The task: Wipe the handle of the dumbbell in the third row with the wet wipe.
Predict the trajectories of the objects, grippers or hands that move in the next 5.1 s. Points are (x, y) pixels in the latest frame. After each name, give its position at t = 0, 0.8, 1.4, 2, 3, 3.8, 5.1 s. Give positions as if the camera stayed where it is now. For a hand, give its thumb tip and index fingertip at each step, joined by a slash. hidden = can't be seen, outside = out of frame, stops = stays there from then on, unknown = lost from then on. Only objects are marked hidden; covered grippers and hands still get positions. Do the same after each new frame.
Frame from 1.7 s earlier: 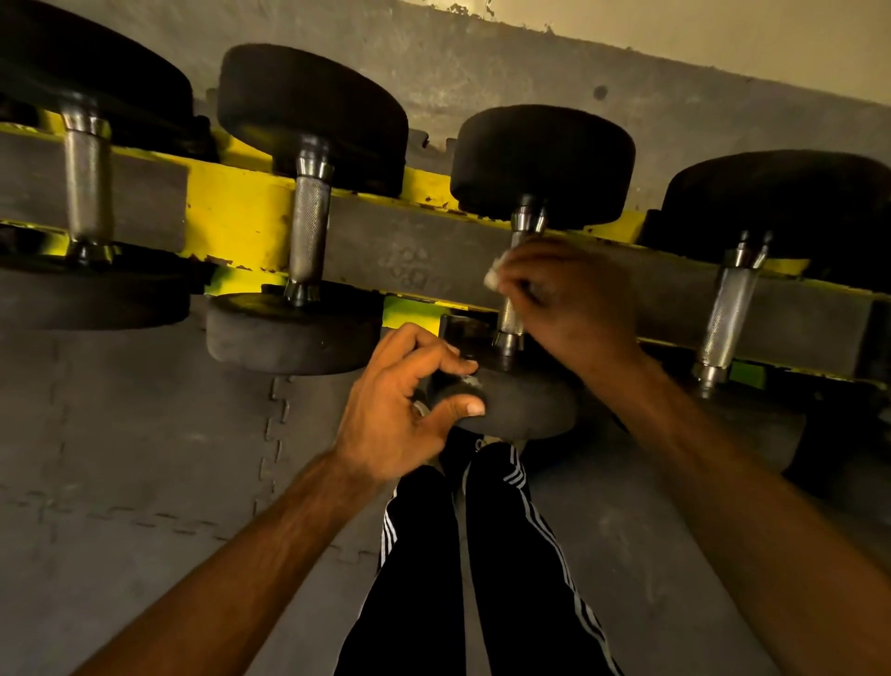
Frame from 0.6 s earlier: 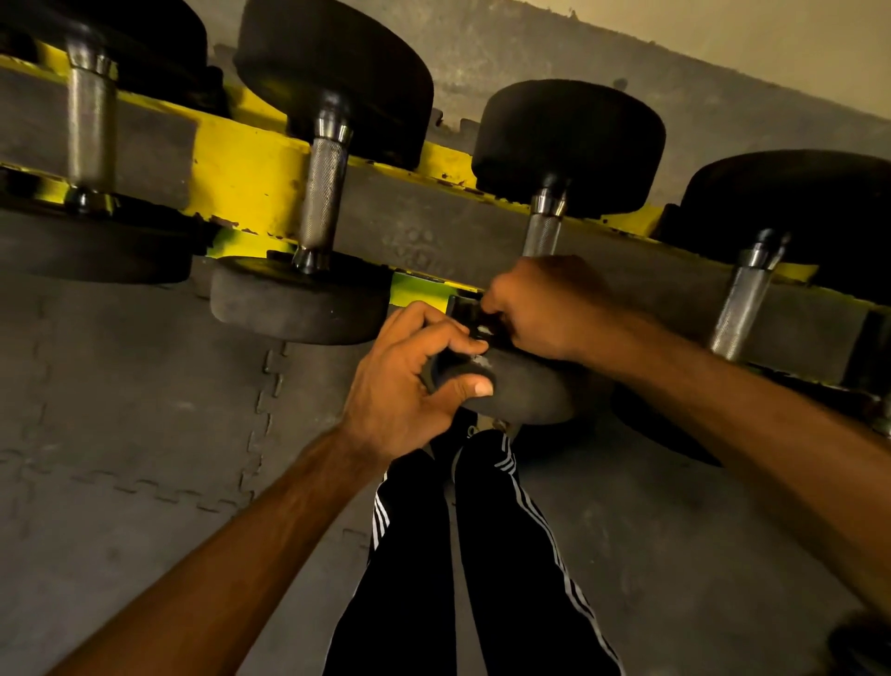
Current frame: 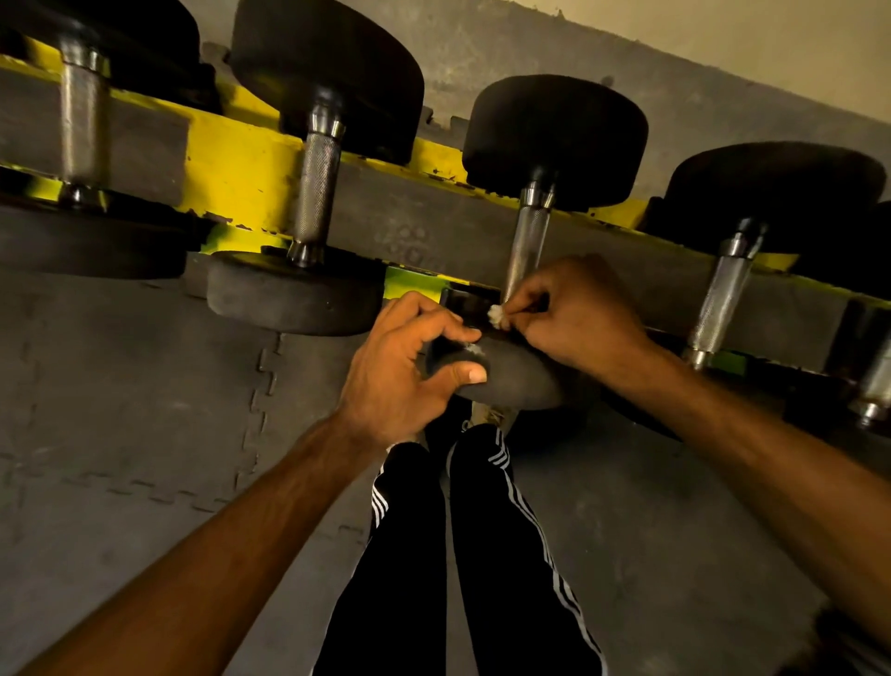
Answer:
crumpled white wet wipe: (497, 316) (491, 302) (531, 323) (518, 299) hidden (543, 259) (513, 276)
right hand: (504, 320)/(501, 317) (516, 311)/(500, 308) (536, 322)/(525, 313) (522, 306)/(523, 292) (508, 230)/(517, 224) (540, 263)/(542, 249) (521, 280)/(518, 272)

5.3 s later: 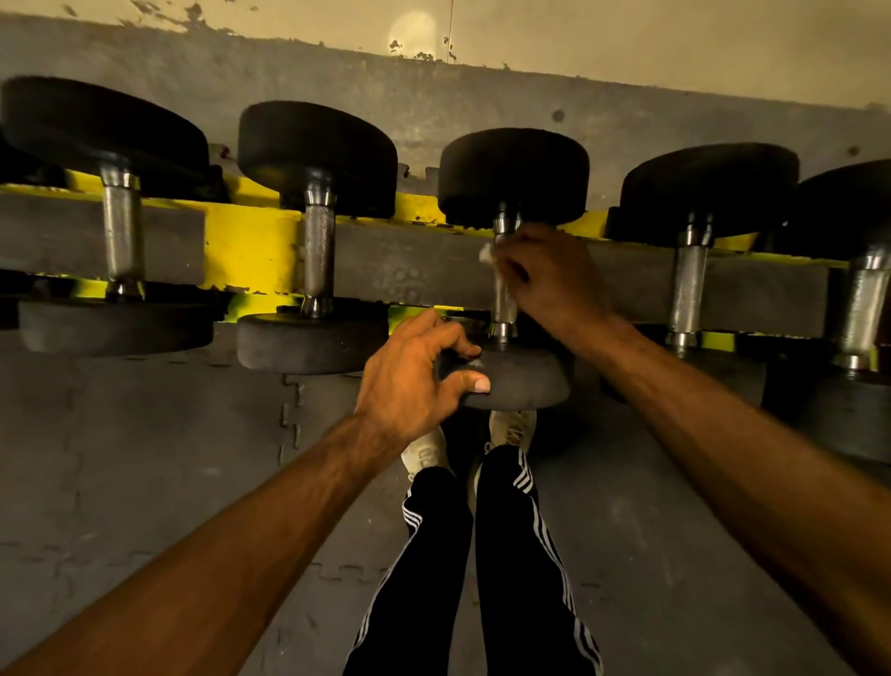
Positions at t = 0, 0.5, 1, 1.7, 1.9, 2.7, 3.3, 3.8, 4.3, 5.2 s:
crumpled white wet wipe: (487, 255) (507, 265) (527, 276) (495, 223) (492, 238) (479, 299) (539, 310) (596, 320) (777, 347) (778, 335)
left hand: (492, 383)/(472, 358) (491, 381)/(476, 353) (490, 379)/(473, 355) (491, 377)/(474, 358) (492, 376)/(473, 357) (486, 377)/(473, 353) (488, 378)/(474, 357) (519, 374)/(513, 342) (766, 349)/(759, 326) (757, 342)/(754, 323)
right hand: (492, 261)/(492, 255) (477, 258)/(470, 241) (523, 278)/(522, 265) (508, 232)/(506, 233) (495, 250)/(493, 230) (493, 299)/(486, 296) (528, 275)/(517, 265) (599, 325)/(603, 312) (797, 365)/(783, 335) (798, 342)/(768, 316)

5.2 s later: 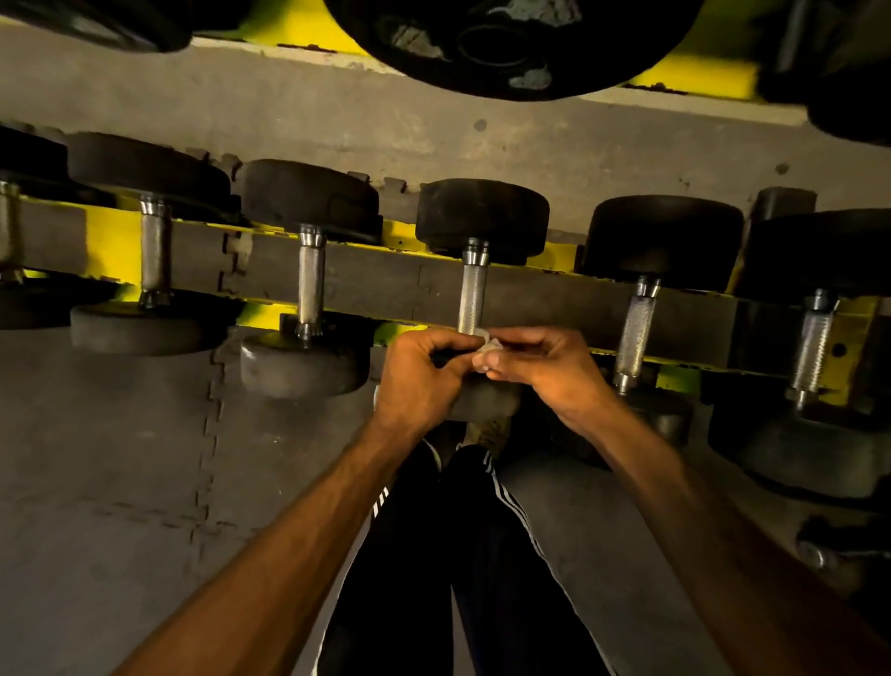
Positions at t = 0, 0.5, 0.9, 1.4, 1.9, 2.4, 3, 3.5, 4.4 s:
crumpled white wet wipe: (487, 350) (465, 347) (462, 348) (459, 349) (456, 351) (466, 350) (478, 349) (466, 335) (455, 292)
left hand: (477, 355)/(478, 338) (440, 385)/(443, 361) (441, 385)/(442, 364) stops
right hand: (483, 357)/(481, 333) (469, 350)/(466, 343) (432, 339)/(433, 326) (455, 344)/(455, 343) (460, 346)/(462, 342) (480, 341)/(470, 342) (476, 357)/(479, 341) (469, 336)/(467, 324) (461, 291)/(469, 285)

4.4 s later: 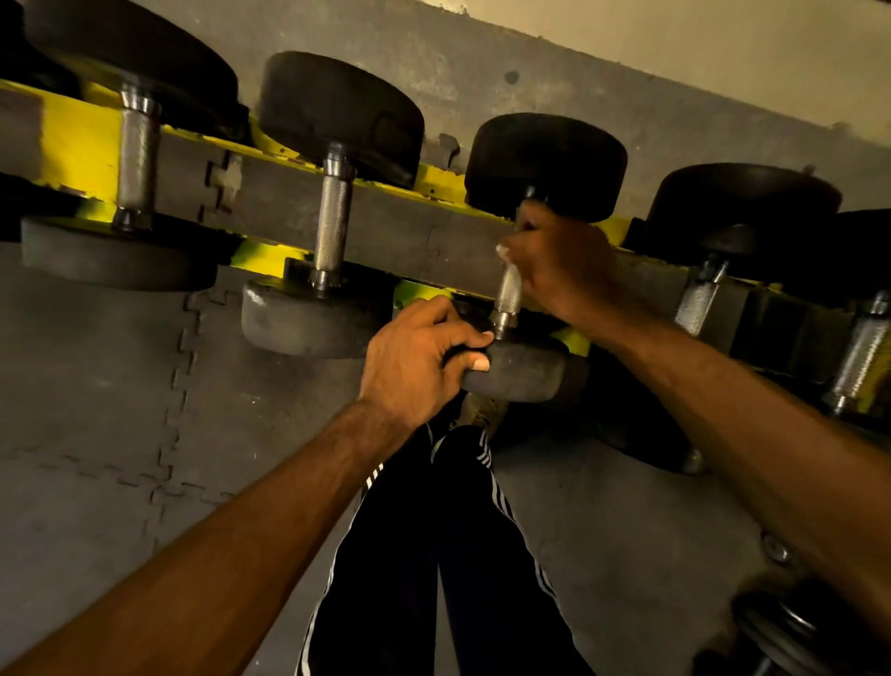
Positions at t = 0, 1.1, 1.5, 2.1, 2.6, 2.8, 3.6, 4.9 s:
crumpled white wet wipe: (503, 252) (535, 255) (538, 270) (526, 305) (534, 272) (500, 304) hidden (538, 245)
right hand: (511, 252)/(519, 246) (535, 255)/(538, 247) (535, 264)/(543, 243) (522, 308)/(524, 290) (533, 271)/(538, 253) (504, 307)/(504, 296) (485, 285)/(488, 278) (538, 239)/(528, 237)

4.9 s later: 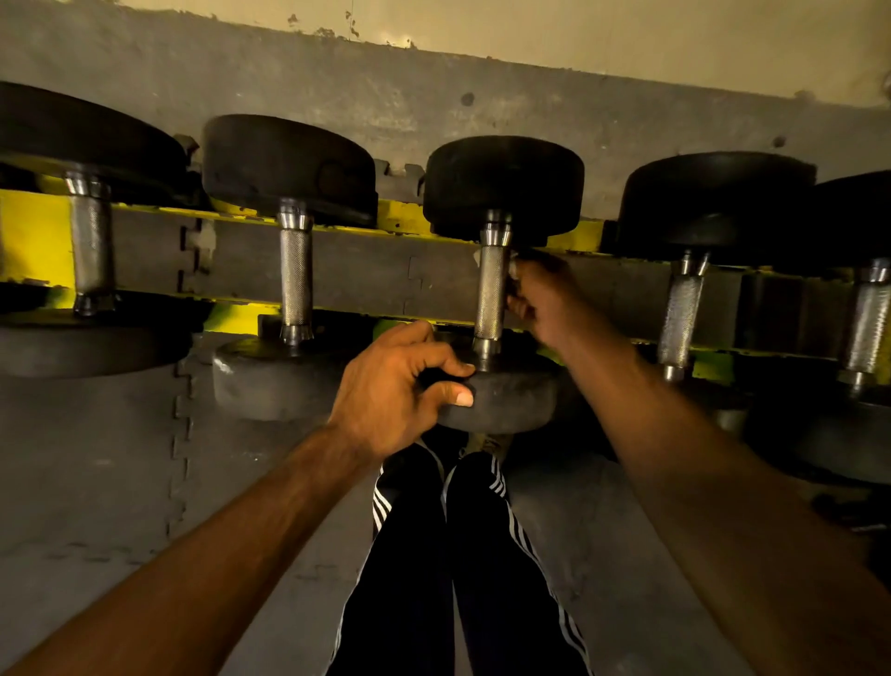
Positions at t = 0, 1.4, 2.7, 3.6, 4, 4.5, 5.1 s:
crumpled white wet wipe: (511, 265) (517, 270) (476, 285) (475, 304) (509, 306) (497, 299) (483, 291)
right hand: (509, 259)/(499, 259) (509, 248)/(510, 246) (476, 276)/(473, 272) (508, 310)/(503, 292) (506, 307)/(507, 292) (473, 276)/(468, 269) (472, 316)/(468, 306)

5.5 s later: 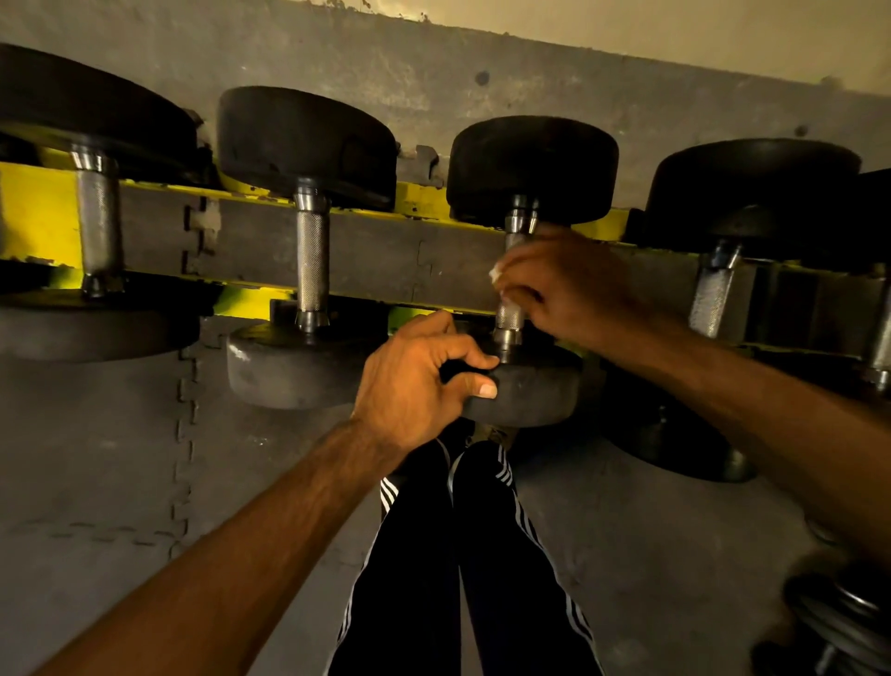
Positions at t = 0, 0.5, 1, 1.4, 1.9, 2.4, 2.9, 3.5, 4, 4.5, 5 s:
crumpled white wet wipe: (497, 275) (536, 275) (536, 294) (535, 290) (497, 297) (497, 277) (480, 327) hidden hidden (546, 329) (809, 520)
left hand: (502, 381)/(494, 360) (499, 382)/(491, 361) (499, 379)/(491, 358) (499, 379)/(489, 359) (501, 380)/(492, 358) (502, 379)/(492, 359) (498, 379)/(492, 358) (500, 379)/(492, 359) (497, 379)/(489, 358) (493, 383)/(491, 359) outside/(792, 461)
right hand: (508, 293)/(502, 289) (517, 282)/(527, 260) (531, 292)/(535, 272) (528, 284)/(530, 274) (528, 304)/(523, 294) (508, 311)/(502, 294) (495, 317)/(483, 313) (482, 328)/(485, 324) (523, 333)/(514, 330) (545, 336)/(543, 308) (837, 527)/(816, 464)

